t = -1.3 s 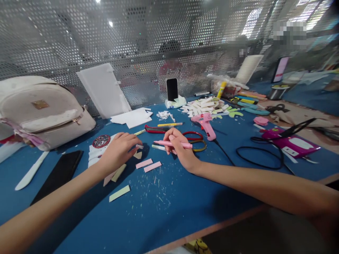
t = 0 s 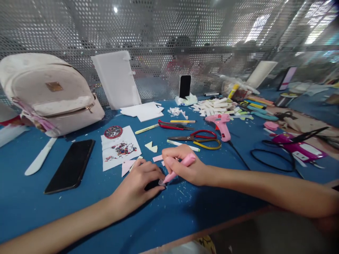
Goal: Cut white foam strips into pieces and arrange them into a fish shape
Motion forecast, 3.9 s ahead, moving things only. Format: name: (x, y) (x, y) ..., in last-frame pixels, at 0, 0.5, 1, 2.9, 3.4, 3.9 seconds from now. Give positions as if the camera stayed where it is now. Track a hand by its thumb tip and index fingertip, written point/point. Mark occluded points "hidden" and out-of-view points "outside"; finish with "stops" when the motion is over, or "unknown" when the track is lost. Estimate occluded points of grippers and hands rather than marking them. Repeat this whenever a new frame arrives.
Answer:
pink marker pen: (179, 169) (172, 166) (168, 160) (158, 169) (158, 173) hidden
left hand: (164, 186)/(166, 186) (167, 185)/(165, 184) (168, 178)/(169, 181) (167, 183)/(185, 163) (162, 180)/(182, 169) (167, 188)/(177, 166)
right hand: (163, 160)/(177, 172) (153, 169)/(169, 172) (152, 167)/(169, 175) unknown

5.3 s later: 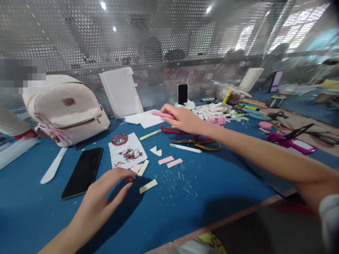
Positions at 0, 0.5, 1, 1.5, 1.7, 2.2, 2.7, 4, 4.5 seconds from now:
pink marker pen: (163, 114) (168, 123) stops
green and white foam strip: (144, 167) (144, 167) (144, 167) (152, 171) (151, 172) (149, 176) (151, 174) (157, 167) (155, 171)
triangular foam fish head: (136, 169) (136, 169) (139, 171) (145, 178) (144, 178) (140, 177) hidden (134, 176) (136, 174)
left hand: (130, 185)/(134, 177) (130, 181)/(133, 162) (140, 179)/(140, 160) (149, 186)/(145, 169) (147, 187)/(144, 169) (146, 185)/(142, 167) (151, 180)/(149, 167) (133, 180)/(140, 171) (134, 168)/(138, 174)
right hand: (163, 120)/(162, 117) (167, 122)/(165, 119) (154, 172)/(151, 159) (156, 179)/(154, 165) (154, 181)/(150, 163) (155, 177)/(150, 161) (161, 165)/(163, 163) (160, 178)/(155, 165) (158, 180)/(152, 166)

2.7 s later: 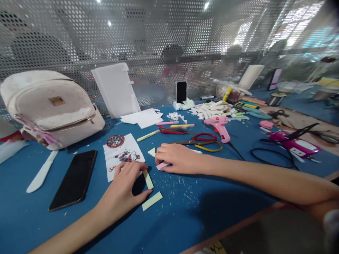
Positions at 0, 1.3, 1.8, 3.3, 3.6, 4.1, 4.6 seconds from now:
pink and white foam strip: (162, 166) (160, 168) hidden hidden (162, 163) (152, 167) (151, 171)
green and white foam strip: (148, 179) (155, 172) (154, 177) (146, 179) stops
triangular foam fish head: hidden (130, 183) (132, 181) (137, 185) stops
left hand: (148, 186)/(146, 172) (129, 187)/(136, 176) (130, 175)/(135, 180) (132, 188)/(135, 159) (136, 191)/(135, 162) (138, 185)/(138, 163) (137, 183)/(138, 165)
right hand: (160, 169)/(162, 167) (159, 184)/(153, 170) (157, 187)/(149, 171) (150, 188)/(141, 168) (159, 176)/(162, 155) (155, 171)/(150, 162) (149, 164)/(145, 165)

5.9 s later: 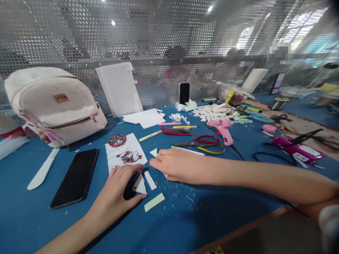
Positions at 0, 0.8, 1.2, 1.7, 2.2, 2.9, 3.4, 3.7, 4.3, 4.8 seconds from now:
pink and white foam strip: (155, 178) (159, 179) (160, 177) (159, 174) (159, 174) (159, 174) (162, 177) (165, 173) (163, 173) (163, 176)
green and white foam strip: (150, 180) (150, 180) (150, 180) (150, 180) (150, 184) (156, 187) (157, 184) (155, 181) stops
green and white foam strip: (154, 202) (154, 202) (154, 202) (157, 201) (166, 169) (169, 165) (172, 162) (173, 167) (170, 169) (171, 170)
left hand: (143, 191)/(143, 168) (144, 188)/(147, 162) (144, 187)/(147, 162) (143, 189)/(144, 165) (143, 184)/(147, 176) (150, 183)/(158, 187) (149, 178)/(168, 179) (153, 176)/(161, 168) (154, 187)/(153, 161) (153, 192)/(150, 160)
right hand: (168, 178)/(159, 169) (163, 190)/(154, 172) (163, 190)/(155, 169) (165, 200)/(163, 191) (165, 181)/(164, 167) (169, 179)/(163, 163) (173, 171)/(167, 161) (169, 170)/(164, 163) (167, 184)/(160, 164) (175, 186)/(162, 165)

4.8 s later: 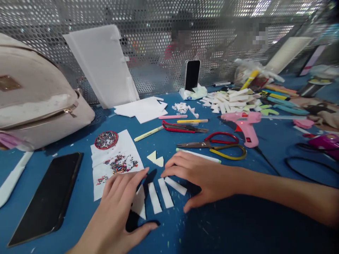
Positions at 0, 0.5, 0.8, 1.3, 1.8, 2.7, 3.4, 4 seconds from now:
pink and white foam strip: hidden hidden (196, 172) (196, 172) (191, 187) (204, 194) (184, 180) (184, 180)
left hand: (151, 214)/(147, 173) (146, 207)/(143, 173) (146, 206)/(146, 173) (147, 205)/(147, 173) (146, 203)/(149, 174) (143, 202)/(148, 173) (145, 205)/(147, 173) (136, 205)/(148, 176)
right hand: (183, 214)/(164, 179) (176, 205)/(167, 176) (190, 197)/(179, 166) (201, 188)/(187, 166) (201, 196)/(191, 188) (205, 200)/(198, 191) (191, 197)/(187, 184) (180, 204)/(168, 177)

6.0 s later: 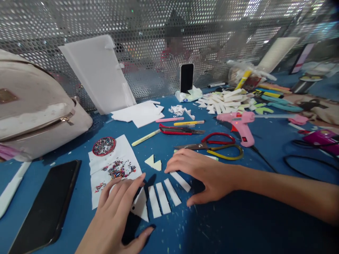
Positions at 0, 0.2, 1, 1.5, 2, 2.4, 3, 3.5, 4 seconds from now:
pink and white foam strip: (181, 181) (180, 180) (177, 187) stops
notched foam fish tail: (153, 164) (153, 164) (153, 164) (150, 163) (170, 162) (188, 180) (188, 183) stops
left hand: (142, 213)/(144, 178) (140, 213)/(142, 178) (140, 210)/(142, 176) (146, 217)/(138, 177) (143, 216)/(138, 179) (143, 213)/(140, 179) (155, 212)/(152, 175) (151, 207)/(151, 171) (157, 206)/(159, 169)
right hand: (186, 207)/(167, 175) (186, 196)/(167, 173) (171, 181)/(161, 161) (154, 172)/(148, 163) (171, 163)/(172, 161) (201, 183)/(201, 190) (193, 204)/(180, 170) (193, 202)/(181, 174) (194, 204)/(181, 174)

